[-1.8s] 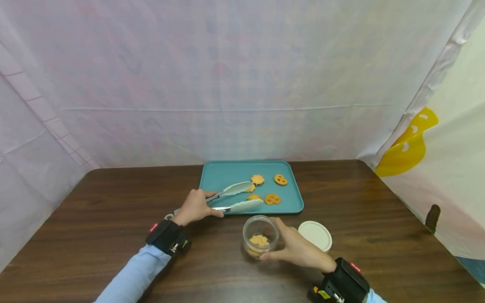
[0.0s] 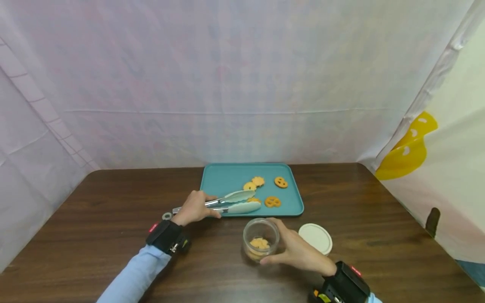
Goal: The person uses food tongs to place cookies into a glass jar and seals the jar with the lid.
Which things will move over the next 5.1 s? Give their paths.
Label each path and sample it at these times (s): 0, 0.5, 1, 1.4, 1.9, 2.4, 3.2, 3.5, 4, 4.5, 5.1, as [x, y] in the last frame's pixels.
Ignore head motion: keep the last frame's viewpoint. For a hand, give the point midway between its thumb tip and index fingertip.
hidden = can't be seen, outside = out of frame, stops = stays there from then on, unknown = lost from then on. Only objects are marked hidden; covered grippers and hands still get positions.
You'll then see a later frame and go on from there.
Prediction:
metal tongs with pale mint tips: [219, 205] [209, 200] [208, 200] [212, 207] [218, 215] [223, 220] [225, 220] [223, 223] [223, 222] [219, 204] [215, 197]
swirled star-shaped cookie: [253, 200] [245, 192] [246, 193] [253, 203] [262, 218] [265, 225] [266, 225] [267, 236] stops
left hand: [218, 207] [207, 202] [204, 203] [206, 208] [213, 216] [217, 220] [218, 221] [218, 222] [217, 220] [214, 206] [211, 198]

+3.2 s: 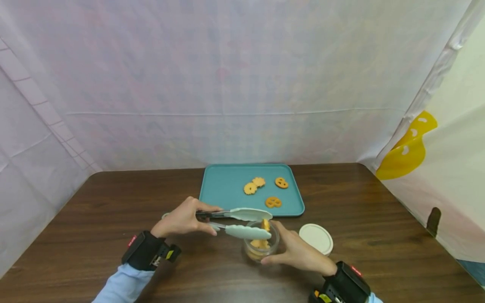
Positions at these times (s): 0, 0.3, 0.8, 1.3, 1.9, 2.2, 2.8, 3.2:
metal tongs with pale mint tips: [225, 221] [224, 223] [223, 222] [219, 204] [216, 197] [216, 197] [222, 195] [224, 195]
swirled star-shaped cookie: [266, 226] [267, 236] stops
left hand: [219, 221] [219, 222] [218, 220] [215, 206] [212, 199] [214, 199] [219, 196] [221, 197]

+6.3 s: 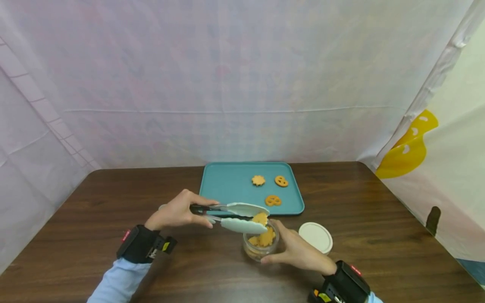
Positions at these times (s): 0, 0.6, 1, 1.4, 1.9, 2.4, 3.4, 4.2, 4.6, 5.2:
metal tongs with pale mint tips: [219, 214] [223, 219] [224, 220] [224, 219] [225, 216] [226, 205] [238, 200] [242, 200] [240, 199] [236, 200]
left hand: [215, 215] [218, 218] [219, 219] [219, 219] [220, 217] [224, 206] [237, 202] [241, 202] [240, 202] [237, 202]

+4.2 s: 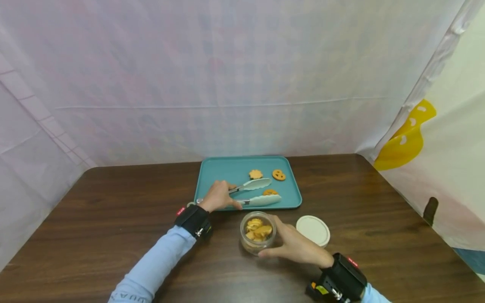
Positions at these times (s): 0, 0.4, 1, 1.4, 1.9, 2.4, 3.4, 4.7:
metal tongs with pale mint tips: [239, 195] [237, 195] [233, 196] [226, 194] [212, 197] [209, 198] [211, 207] [215, 202]
pretzel-shaped cookie: [270, 193] [268, 191] [264, 190] [258, 188] [249, 193] [247, 196] [252, 211] [251, 235]
left hand: [239, 197] [238, 197] [234, 197] [226, 195] [211, 198] [204, 199] [206, 207] [212, 202]

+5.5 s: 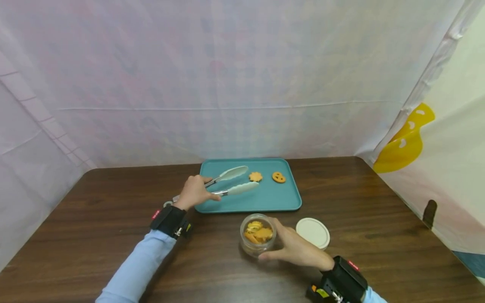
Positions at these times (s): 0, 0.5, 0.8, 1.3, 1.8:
metal tongs with pale mint tips: [217, 188] [223, 188] [226, 186] stops
left hand: [216, 189] [221, 188] [224, 188] stops

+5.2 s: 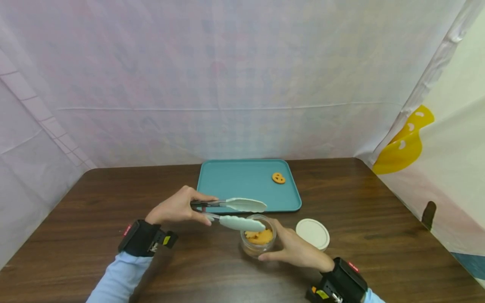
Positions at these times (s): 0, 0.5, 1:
metal tongs with pale mint tips: [218, 211] [224, 195] [231, 188]
left hand: [214, 211] [221, 196] [229, 189]

